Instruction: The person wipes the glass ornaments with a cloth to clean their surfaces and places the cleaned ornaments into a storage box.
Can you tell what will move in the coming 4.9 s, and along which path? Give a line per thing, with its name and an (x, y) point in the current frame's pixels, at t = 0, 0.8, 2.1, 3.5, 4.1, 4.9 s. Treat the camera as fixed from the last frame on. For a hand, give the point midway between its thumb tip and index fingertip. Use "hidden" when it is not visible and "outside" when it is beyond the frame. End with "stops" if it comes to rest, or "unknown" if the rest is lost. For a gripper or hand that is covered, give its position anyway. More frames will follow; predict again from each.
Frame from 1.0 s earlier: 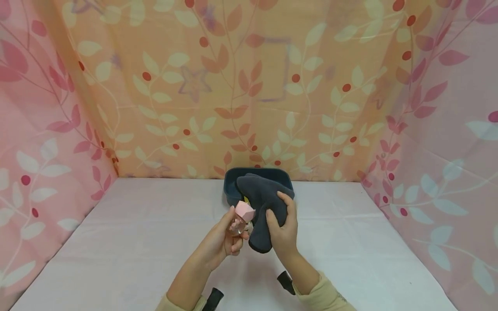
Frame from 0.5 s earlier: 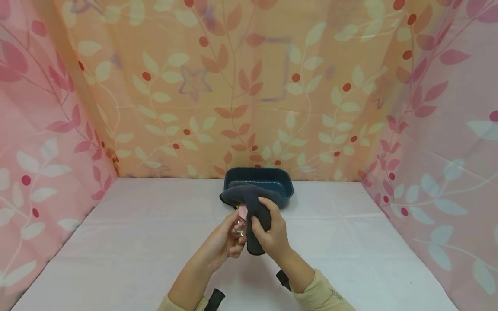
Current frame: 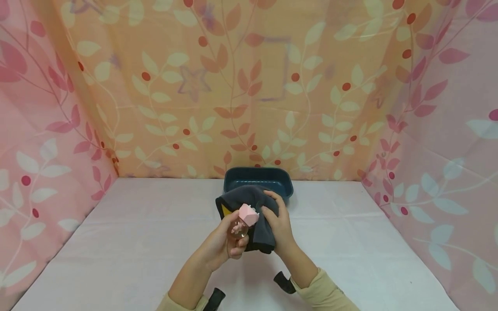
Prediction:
pink-based glass snow globe: (244, 221) (244, 219) (245, 225) (248, 219) (236, 192) (234, 185)
gray and yellow cleaning cloth: (251, 213) (265, 209) (254, 212) (258, 214) (281, 208) (292, 210)
left hand: (241, 222) (242, 213) (248, 221) (248, 223) (234, 191) (235, 178)
right hand: (261, 200) (273, 203) (256, 202) (267, 199) (295, 191) (306, 194)

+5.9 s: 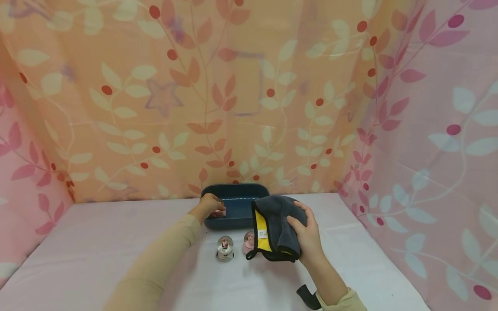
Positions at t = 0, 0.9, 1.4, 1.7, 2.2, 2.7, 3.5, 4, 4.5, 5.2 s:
white-based Santa snow globe: (225, 248) (225, 248) (225, 248) (225, 248) (225, 248) (224, 247) (225, 246) (222, 246) (223, 238) (233, 230)
gray and yellow cleaning cloth: (277, 227) (278, 230) (282, 228) (284, 228) (284, 229) (283, 230) (281, 230) (279, 231) (277, 230) (266, 220)
left hand: (220, 206) (208, 205) (208, 223) (211, 233) (217, 247) (220, 254) (226, 252) (224, 251) (229, 246) (239, 238)
right hand: (290, 209) (292, 211) (297, 210) (299, 210) (299, 211) (298, 211) (295, 211) (295, 212) (292, 211) (274, 212)

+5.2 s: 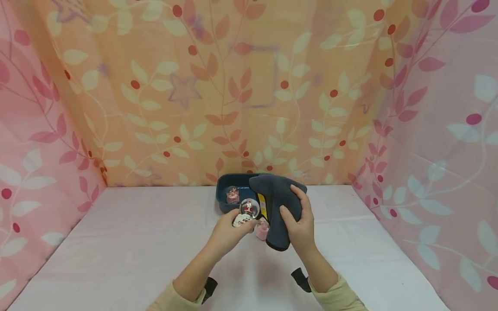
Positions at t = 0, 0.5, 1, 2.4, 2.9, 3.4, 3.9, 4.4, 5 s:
white-based Santa snow globe: (247, 213) (240, 225) (246, 227) (242, 227) (247, 228) (247, 230) (243, 222) (227, 218) (241, 224)
gray and yellow cleaning cloth: (277, 206) (250, 208) (254, 209) (255, 209) (251, 212) (254, 215) (256, 218) (261, 219) (252, 205)
left hand: (252, 221) (251, 227) (253, 231) (245, 216) (247, 223) (246, 225) (239, 220) (225, 216) (240, 219)
right hand: (284, 198) (251, 220) (254, 204) (256, 217) (263, 203) unknown

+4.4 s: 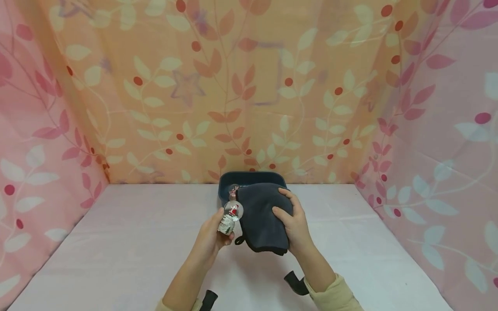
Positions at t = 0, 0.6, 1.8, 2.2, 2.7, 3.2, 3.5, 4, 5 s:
white-based Santa snow globe: (230, 217) (245, 223) (248, 232) (247, 226) (243, 223) (241, 234) (244, 234) stops
gray and yellow cleaning cloth: (265, 218) (257, 204) (249, 221) (253, 219) (263, 210) (251, 210) (250, 208) (250, 215) (264, 210)
left hand: (229, 214) (244, 218) (248, 228) (251, 227) (239, 219) (243, 228) (247, 232) (251, 234) (238, 228)
right hand: (275, 199) (256, 213) (256, 206) (266, 203) (274, 200) (246, 229) (255, 227) (264, 214) (278, 199)

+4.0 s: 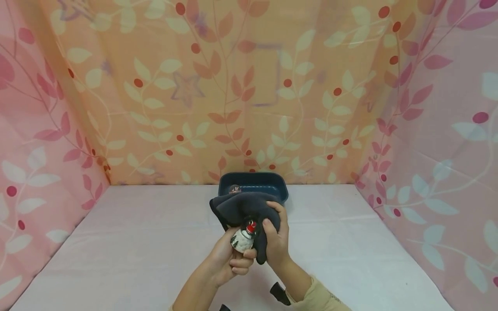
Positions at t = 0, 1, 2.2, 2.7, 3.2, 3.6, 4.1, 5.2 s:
white-based Santa snow globe: (246, 235) (245, 232) (239, 225) (233, 216) (232, 218) hidden hidden (235, 218)
gray and yellow cleaning cloth: (250, 215) (264, 210) (246, 220) (249, 233) (265, 210) (243, 210) (247, 206) (251, 224)
left hand: (250, 233) (238, 227) (228, 217) (221, 213) (222, 219) (229, 218) (235, 222) (226, 215)
right hand: (263, 214) (277, 199) (255, 203) (258, 209) (270, 209) (235, 235) (241, 225) (260, 205)

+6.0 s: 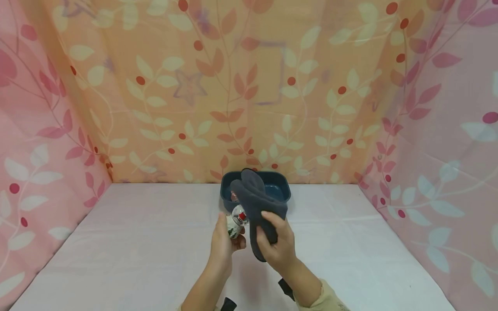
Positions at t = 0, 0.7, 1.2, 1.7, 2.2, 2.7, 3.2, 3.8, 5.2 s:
white-based Santa snow globe: (237, 220) (242, 228) (241, 223) (231, 214) (239, 228) (249, 228) (245, 223) (242, 228) (245, 225)
gray and yellow cleaning cloth: (260, 209) (254, 219) (255, 228) (255, 233) (248, 205) (255, 216) (261, 216) (256, 227) (260, 213)
left hand: (232, 218) (236, 220) (231, 217) (220, 212) (231, 216) (241, 220) (236, 216) (241, 220) (247, 224)
right hand: (260, 220) (252, 209) (256, 205) (262, 208) (247, 218) (261, 203) (268, 202) (251, 208) (262, 205)

